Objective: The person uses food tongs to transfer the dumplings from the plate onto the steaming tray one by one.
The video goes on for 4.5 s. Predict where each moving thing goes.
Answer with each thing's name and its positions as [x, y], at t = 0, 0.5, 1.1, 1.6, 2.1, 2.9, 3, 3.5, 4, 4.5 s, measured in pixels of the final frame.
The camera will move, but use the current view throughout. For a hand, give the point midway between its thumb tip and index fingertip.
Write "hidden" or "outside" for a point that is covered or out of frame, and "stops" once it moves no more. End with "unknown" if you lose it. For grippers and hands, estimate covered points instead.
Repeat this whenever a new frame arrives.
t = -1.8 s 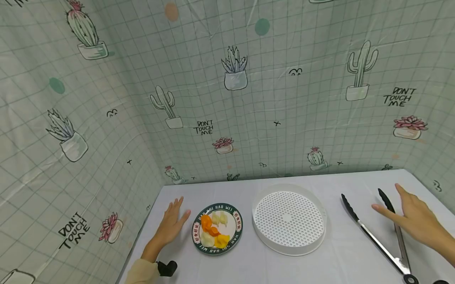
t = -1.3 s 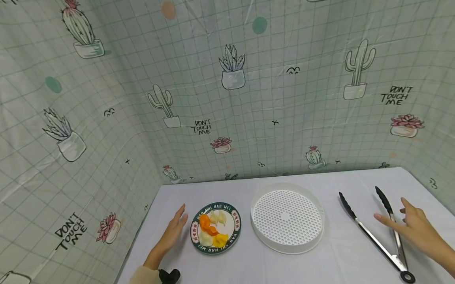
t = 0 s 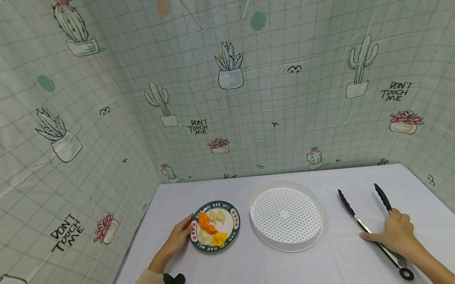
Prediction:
black and steel food tongs: [381, 232] [382, 231] [380, 225] [359, 219] [321, 214] [267, 222] [262, 224] [246, 231] [243, 234] [243, 235]
right hand: [377, 222] [379, 221] [373, 212] [355, 208] [315, 204] [261, 213] [257, 215] [241, 228] [238, 234] [237, 235]

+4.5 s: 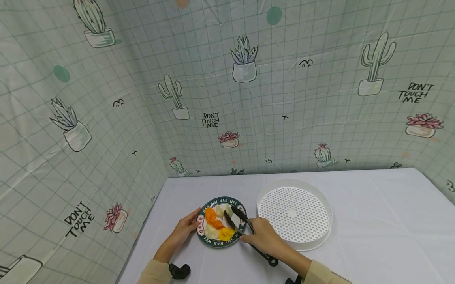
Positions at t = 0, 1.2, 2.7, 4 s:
black and steel food tongs: [250, 232] [260, 223] [299, 221] [287, 223]
small white dumpling: [228, 211] [233, 199] [272, 197] [269, 196]
right hand: [244, 232] [256, 218] [293, 215] [280, 217]

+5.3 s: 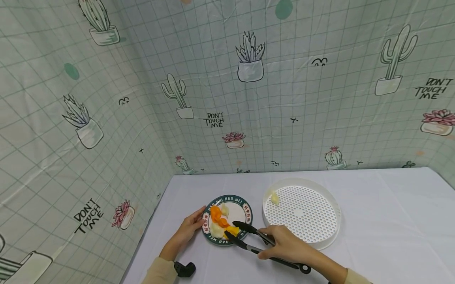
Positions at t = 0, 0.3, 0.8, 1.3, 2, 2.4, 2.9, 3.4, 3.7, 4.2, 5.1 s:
black and steel food tongs: [264, 245] [263, 246] [264, 245] [269, 239] [287, 225] [301, 218] [312, 215] [314, 212] [314, 212] [314, 212] [302, 209]
yellow dumpling: [232, 232] [232, 232] [233, 231] [234, 224] [251, 204] [266, 196] [279, 193] [283, 191] [285, 192] stops
right hand: [258, 242] [257, 242] [258, 241] [262, 235] [280, 218] [295, 211] [306, 209] [309, 206] [309, 207] [309, 208] [296, 204]

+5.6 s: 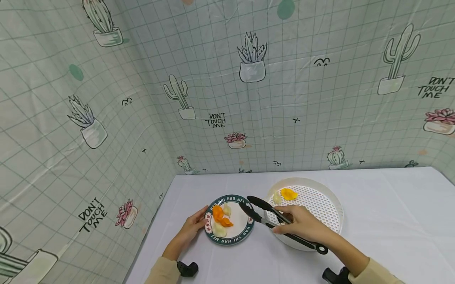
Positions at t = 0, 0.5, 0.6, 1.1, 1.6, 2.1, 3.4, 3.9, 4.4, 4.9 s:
black and steel food tongs: [279, 222] [262, 233] [261, 235] [257, 237] [254, 236] [257, 234] [305, 230] [313, 232] [311, 232] [310, 227]
orange dumpling: [226, 222] [226, 222] [226, 222] [226, 222] [227, 221] [227, 217] [267, 206] [275, 208] [276, 213] [276, 214]
right hand: [274, 217] [258, 229] [257, 230] [252, 232] [249, 232] [251, 229] [298, 224] [306, 226] [304, 228] [300, 221]

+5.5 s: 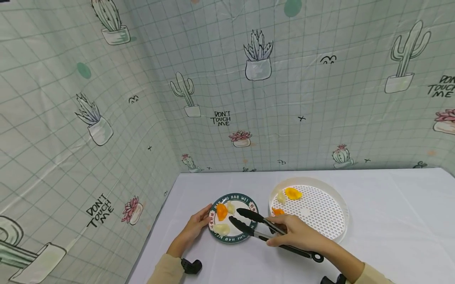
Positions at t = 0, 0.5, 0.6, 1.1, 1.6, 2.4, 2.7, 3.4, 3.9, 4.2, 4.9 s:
black and steel food tongs: [272, 234] [256, 239] [255, 239] [254, 239] [254, 241] [255, 240] [256, 242] [252, 242] [252, 241] [257, 237] [289, 234]
white dumpling: [222, 229] [222, 229] [222, 229] [222, 229] [222, 229] [222, 229] [222, 229] [220, 227] [221, 225] [225, 220] [250, 210]
right hand: [266, 228] [251, 234] [250, 234] [248, 235] [247, 236] [249, 236] [250, 237] [247, 237] [247, 237] [252, 233] [280, 227]

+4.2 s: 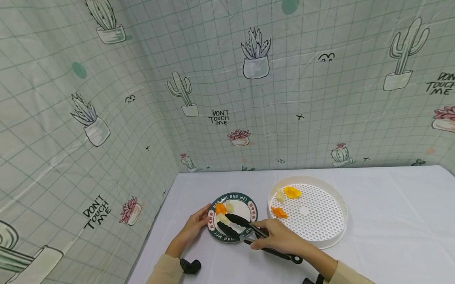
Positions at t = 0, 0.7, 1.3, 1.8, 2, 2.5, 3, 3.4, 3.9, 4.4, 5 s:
black and steel food tongs: [256, 237] [288, 233] [321, 231] [332, 229] [332, 229] [330, 229] [328, 225] [299, 223] [264, 226] [253, 226] [253, 227]
white dumpling: [223, 219] [248, 210] [277, 203] [290, 202] [291, 204] [292, 208] stops
right hand: [251, 233] [279, 227] [309, 222] [323, 221] [322, 222] [322, 223] [319, 219] [290, 216] [258, 220] [250, 220] [248, 222]

